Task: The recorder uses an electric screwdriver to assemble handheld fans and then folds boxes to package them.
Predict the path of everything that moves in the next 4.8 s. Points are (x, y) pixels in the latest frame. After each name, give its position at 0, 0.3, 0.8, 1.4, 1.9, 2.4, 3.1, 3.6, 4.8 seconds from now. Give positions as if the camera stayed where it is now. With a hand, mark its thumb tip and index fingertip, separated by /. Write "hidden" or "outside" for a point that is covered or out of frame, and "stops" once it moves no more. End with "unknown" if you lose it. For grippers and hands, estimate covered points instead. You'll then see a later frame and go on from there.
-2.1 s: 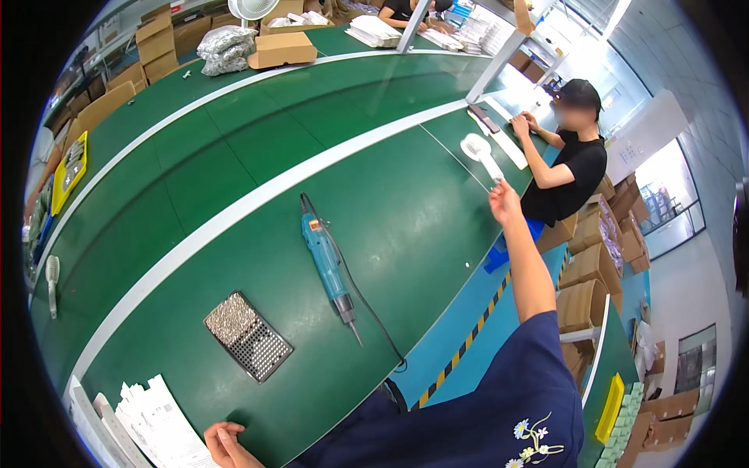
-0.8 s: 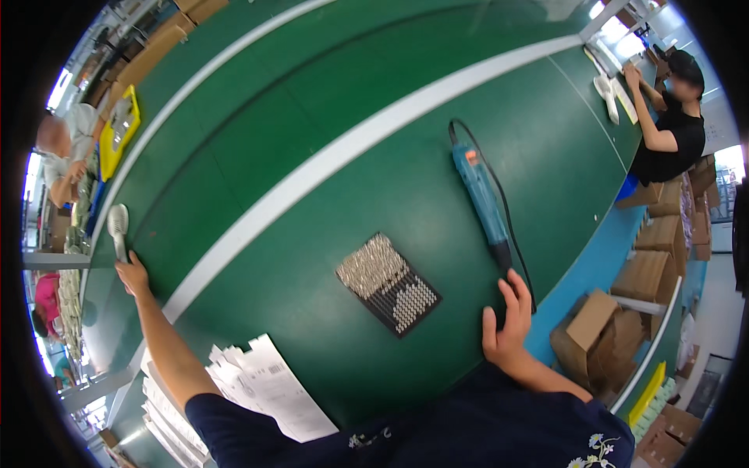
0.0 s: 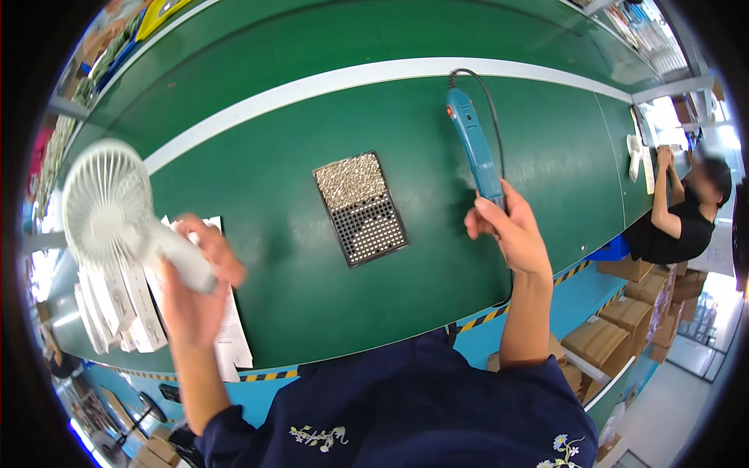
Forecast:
white handheld fan: (131, 225) (262, 281) (267, 275) (272, 269) stops
teal electric screwdriver: (476, 152) (572, 187) (443, 136) (448, 143) (435, 144) (443, 159) (409, 356) (424, 372) (426, 171)
left hand: (157, 254)/(197, 231) (311, 287)/(316, 264) (284, 270)/(318, 263) (282, 267)/(329, 260) stops
right hand: (479, 198)/(475, 182) (526, 205)/(492, 142) (419, 184)/(375, 113) (496, 195)/(397, 113) (482, 188)/(387, 119) (488, 212)/(396, 114) (493, 374)/(397, 292) (515, 399)/(425, 321) (478, 207)/(400, 118)

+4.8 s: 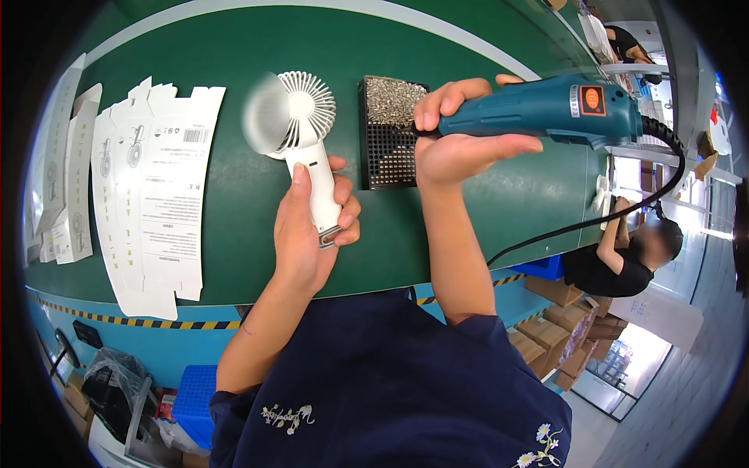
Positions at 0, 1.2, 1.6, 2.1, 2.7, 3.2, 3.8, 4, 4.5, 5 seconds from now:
white handheld fan: (303, 150) (302, 149) (309, 153) (298, 163) (274, 192) (280, 194) (273, 186) (266, 201) (285, 198) (588, 187)
teal electric screwdriver: (527, 112) (503, 245) (555, 225) (505, 148) (498, 155) stops
left hand: (293, 163)/(342, 162) (294, 161)/(344, 159) (302, 162)/(351, 166) (300, 172)/(344, 176) (284, 171)/(297, 196) (310, 178)/(314, 214) (289, 178)/(308, 212) (263, 197)/(296, 224) (288, 224)/(347, 216) (306, 261)/(304, 243)
right hand: (552, 157)/(492, 68) (529, 286)/(482, 161) (599, 264)/(573, 161) (518, 161)/(499, 151) (335, 273)/(344, 277) (339, 272)/(341, 276) (348, 304)/(356, 305) (337, 320)/(354, 316) (347, 304)/(351, 296) (583, 216)/(580, 212)

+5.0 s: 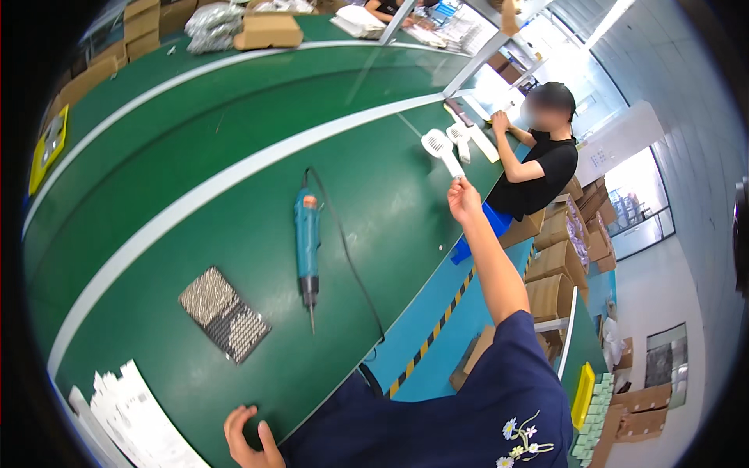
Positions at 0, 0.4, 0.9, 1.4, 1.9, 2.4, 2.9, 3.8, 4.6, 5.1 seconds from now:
white handheld fan: (442, 151) (461, 149) (474, 145) (463, 144) stops
white cardboard fan box: (152, 424) (152, 424) (152, 424) (145, 427) outside (232, 455) (259, 432) (243, 434) (259, 436) (278, 444)
left hand: (259, 425)/(249, 415) (250, 417)/(242, 414) (206, 440)/(191, 438) (192, 442)/(148, 430) outside/(169, 450) (210, 430)/(215, 423) (268, 439)/(245, 425) (219, 436)/(218, 402) (242, 442)/(236, 429) (263, 438)/(264, 424)
right hand: (463, 175)/(457, 175) (471, 167)/(467, 169) (456, 161)/(451, 165) (252, 425)/(223, 391) outside/(255, 455) outside/(226, 433) (240, 437)/(220, 367) (263, 398)/(246, 368) (278, 399)/(264, 390) (282, 410)/(268, 415)

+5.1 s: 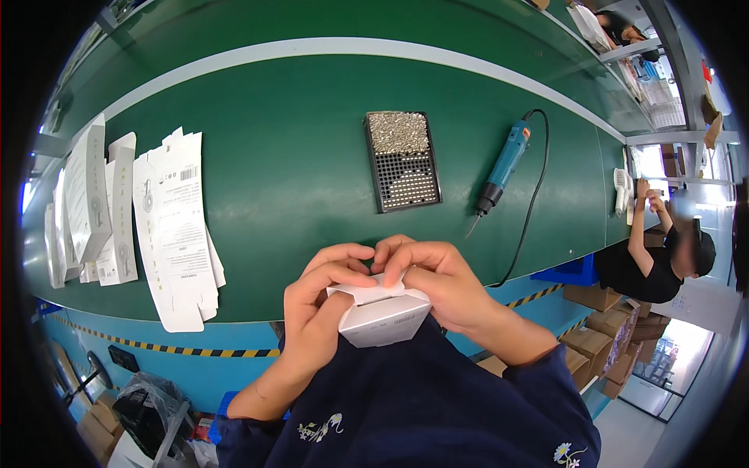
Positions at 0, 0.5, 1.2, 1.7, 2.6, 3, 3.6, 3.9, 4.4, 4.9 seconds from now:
white cardboard fan box: (382, 314) (375, 312) (342, 299) (164, 193) (59, 215) (50, 232) stops
white cardboard fan box: (178, 232) (178, 232) (178, 232) (178, 232) (178, 232) (178, 232) (209, 226) (223, 218) (228, 234) (298, 321)
left hand: (347, 297)/(369, 283) (361, 304)/(366, 283) (335, 328)/(274, 248) (154, 309)/(87, 248) (66, 238)/(57, 227) (56, 236)/(41, 234) (271, 260)/(222, 228) (233, 251)/(177, 232) (228, 243)/(172, 217) (236, 286)/(228, 263)
right hand: (395, 282)/(379, 277) (388, 299)/(375, 272) (381, 327)/(376, 284) (412, 188)/(373, 178) (354, 235)/(348, 234) (326, 225)/(322, 224) (245, 215)/(258, 204) (233, 201)/(264, 151) (228, 191)/(257, 149) (311, 344)/(287, 311)

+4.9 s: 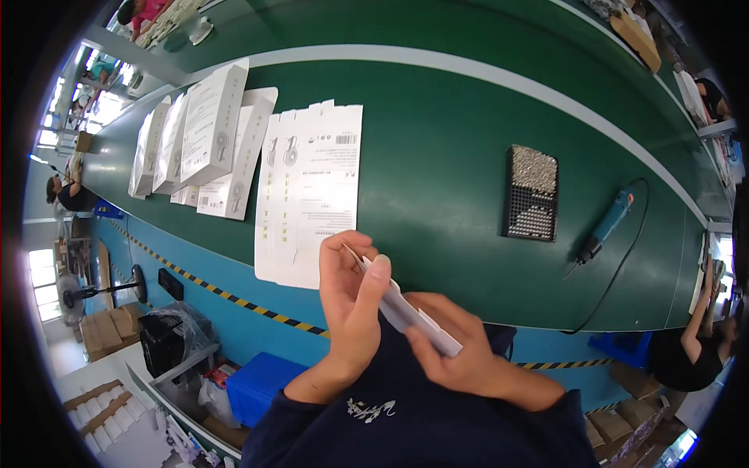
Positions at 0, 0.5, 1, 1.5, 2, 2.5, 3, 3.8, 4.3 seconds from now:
white cardboard fan box: (404, 310) (423, 309) (411, 312) (425, 314) (435, 311) (465, 303) (456, 279) (451, 293) (447, 307)
left hand: (372, 260)/(366, 238) (392, 262)/(398, 232) (391, 255)/(405, 222) (389, 250)/(395, 210) (389, 249)/(401, 204) (414, 279)/(425, 230) (451, 315)/(431, 273) (413, 288)/(418, 265) (415, 289)/(433, 277)
right hand: (412, 333)/(406, 297) (417, 340)/(443, 271) (407, 381)/(399, 301) (414, 389)/(426, 286) (430, 379)/(459, 277) (456, 337)/(512, 260) (463, 296)/(483, 252) (472, 283)/(489, 247) (457, 280)/(446, 279)

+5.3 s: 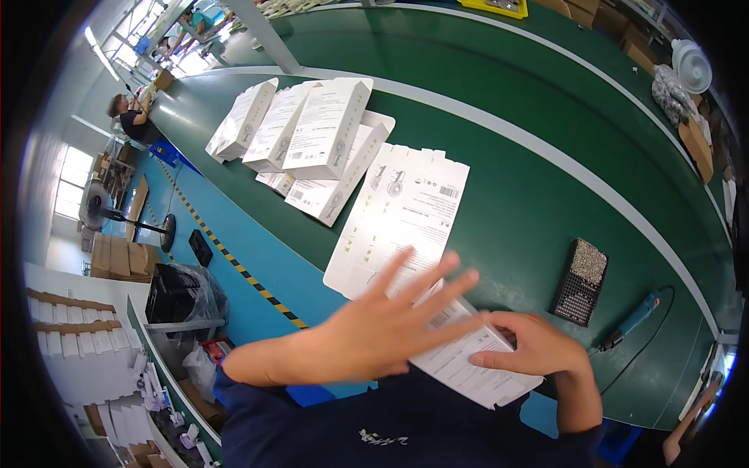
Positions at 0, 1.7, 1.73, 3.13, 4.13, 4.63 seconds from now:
white cardboard fan box: (474, 357) (263, 104) stops
white cardboard fan box: (404, 220) (475, 331) (481, 333) (514, 349) (522, 352) (512, 357)
left hand: (409, 362)/(480, 315) (465, 273)/(462, 251) (480, 280)/(480, 270) (516, 322)/(507, 284) (508, 323)/(530, 309) (502, 372)/(509, 331)
right hand: (475, 358)/(485, 336) (468, 366)/(469, 335) (469, 373)/(472, 337) (551, 331)/(542, 315) (543, 336)/(543, 316) (514, 365)/(523, 340)

